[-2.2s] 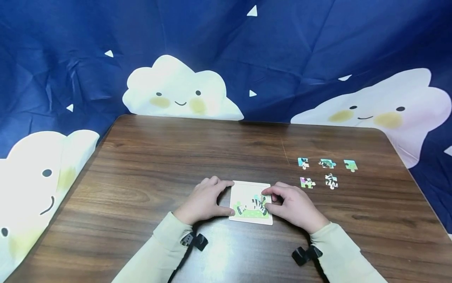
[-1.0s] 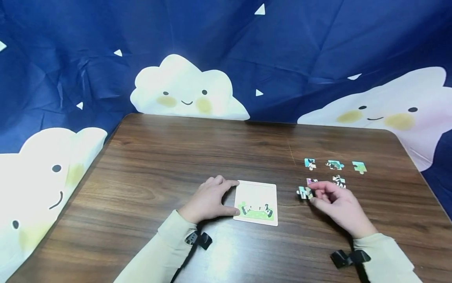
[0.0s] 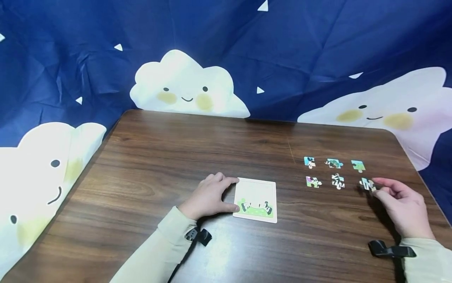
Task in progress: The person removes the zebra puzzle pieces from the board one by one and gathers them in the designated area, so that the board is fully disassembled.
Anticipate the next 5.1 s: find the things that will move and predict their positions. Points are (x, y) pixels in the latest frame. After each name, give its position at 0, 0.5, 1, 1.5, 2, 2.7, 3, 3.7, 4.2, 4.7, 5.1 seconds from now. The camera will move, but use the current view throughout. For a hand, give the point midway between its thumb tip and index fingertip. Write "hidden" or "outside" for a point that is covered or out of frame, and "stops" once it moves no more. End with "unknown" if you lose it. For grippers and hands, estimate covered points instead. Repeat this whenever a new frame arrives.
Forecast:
green corner puzzle piece with a black hoof: (244, 207) (244, 207) (244, 207) (244, 207) (244, 207) (251, 206) (251, 206) (251, 205) (251, 205) (251, 205) (263, 200)
right hand: (377, 185) (386, 188) (378, 186) (371, 181) (308, 186) (258, 207) (259, 208) (261, 206) (262, 205) (263, 204) (274, 200)

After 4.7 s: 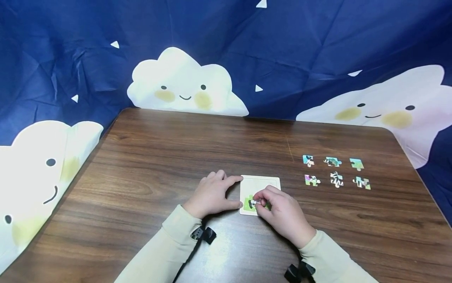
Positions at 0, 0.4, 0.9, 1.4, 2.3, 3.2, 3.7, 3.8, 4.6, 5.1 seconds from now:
green corner puzzle piece with a black hoof: (250, 204) (262, 199) (288, 204) (313, 204) (319, 202) stops
green and white puzzle piece with side tabs: (259, 207) (259, 207) (259, 207) (259, 207) (259, 207) (259, 207) (252, 205) (251, 206) (327, 203) (341, 204)
right hand: (262, 202) (272, 198) (297, 205) (322, 202) (327, 200) (276, 201) (265, 205) (265, 204) (337, 196) (350, 197)

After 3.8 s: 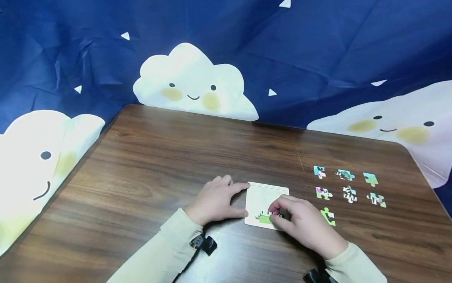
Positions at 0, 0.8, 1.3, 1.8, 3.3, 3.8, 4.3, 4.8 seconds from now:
green and white puzzle piece with side tabs: (266, 218) (341, 217) (355, 219) (355, 221) stops
right hand: (275, 215) (351, 211) (365, 213) (361, 208) (284, 214) (283, 215) (285, 216) (289, 207)

